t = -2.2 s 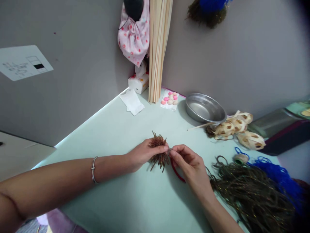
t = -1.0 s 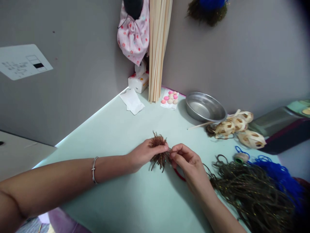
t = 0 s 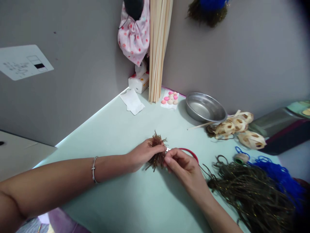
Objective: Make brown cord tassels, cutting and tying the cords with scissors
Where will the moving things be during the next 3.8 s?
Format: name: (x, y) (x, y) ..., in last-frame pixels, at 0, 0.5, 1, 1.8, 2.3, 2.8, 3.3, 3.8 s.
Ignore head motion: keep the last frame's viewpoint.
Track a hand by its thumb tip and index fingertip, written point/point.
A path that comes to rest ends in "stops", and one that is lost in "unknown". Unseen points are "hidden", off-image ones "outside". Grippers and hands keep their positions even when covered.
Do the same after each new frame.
left hand: (170, 146)/(165, 153) (173, 149)/(169, 149) (174, 153)/(169, 151) (174, 153)/(170, 153) (172, 147)/(168, 150) (171, 146)/(166, 149) (173, 150)/(168, 151) (175, 153)/(168, 153)
right hand: (167, 154)/(167, 162) (179, 143)/(175, 153) (170, 151)/(170, 154) (175, 148)/(174, 148) (170, 152)/(171, 159) (167, 153)/(168, 154) (172, 149)/(172, 157) (170, 152)/(171, 149)

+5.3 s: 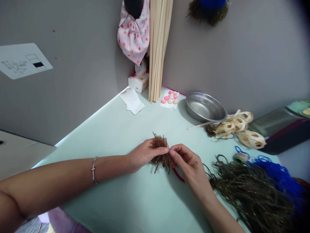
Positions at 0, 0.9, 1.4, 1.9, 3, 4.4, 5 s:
left hand: (174, 149)/(168, 152) (170, 154)/(167, 154) (170, 156)/(168, 155) (170, 144)/(168, 145) (172, 147)/(169, 149) (173, 152)/(168, 150) (171, 141)/(168, 149)

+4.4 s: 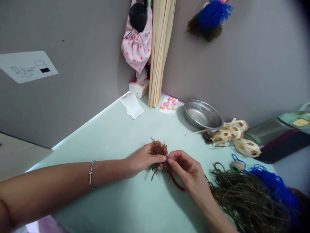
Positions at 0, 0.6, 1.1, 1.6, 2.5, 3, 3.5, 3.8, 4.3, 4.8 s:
left hand: (172, 158)/(166, 156) (169, 148)/(167, 155) (173, 160)/(167, 157) (172, 158)/(166, 157) (168, 156)/(166, 157) (169, 148)/(166, 151) (172, 158)/(167, 157) (171, 155)/(166, 156) (170, 158)/(166, 158) (169, 160)/(166, 160)
right hand: (170, 157)/(170, 159) (168, 157)/(168, 165) (175, 152)/(173, 161) (169, 156)/(171, 168) (167, 158)/(169, 163) (167, 158)/(169, 164) (171, 154)/(171, 163) (172, 153)/(170, 161) (168, 156)/(168, 161) (168, 158)/(168, 161)

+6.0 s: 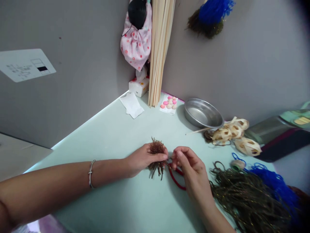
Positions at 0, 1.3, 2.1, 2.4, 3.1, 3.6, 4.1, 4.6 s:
left hand: (172, 157)/(167, 156) (168, 150)/(165, 152) (173, 159)/(167, 156) (170, 153)/(164, 153) stops
right hand: (177, 151)/(174, 154) (166, 157)/(169, 163) (176, 151)/(171, 157) (168, 156)/(169, 162) (170, 154)/(167, 157) (168, 156)/(167, 160) (169, 156)/(169, 158) (167, 156)/(169, 168)

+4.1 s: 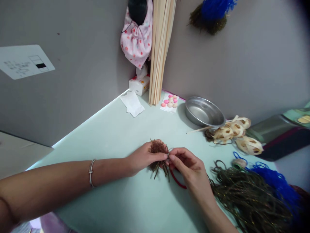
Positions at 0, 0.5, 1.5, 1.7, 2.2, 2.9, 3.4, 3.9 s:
right hand: (170, 154)/(169, 156) (168, 155)/(170, 167) (169, 155)/(172, 154) (169, 156)/(171, 154) (169, 156)/(171, 151) (169, 157)/(171, 150) (168, 155)/(168, 149) (179, 149)/(176, 148)

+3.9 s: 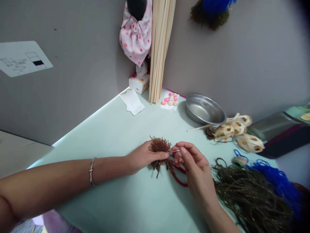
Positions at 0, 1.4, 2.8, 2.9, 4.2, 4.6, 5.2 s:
left hand: (173, 156)/(171, 154) (173, 153)/(168, 153) (170, 157)/(168, 157) (170, 157)/(167, 158) (170, 144)/(166, 149) (172, 147)/(166, 145) (172, 150)/(168, 153)
right hand: (180, 147)/(177, 146) (171, 153)/(172, 153) stops

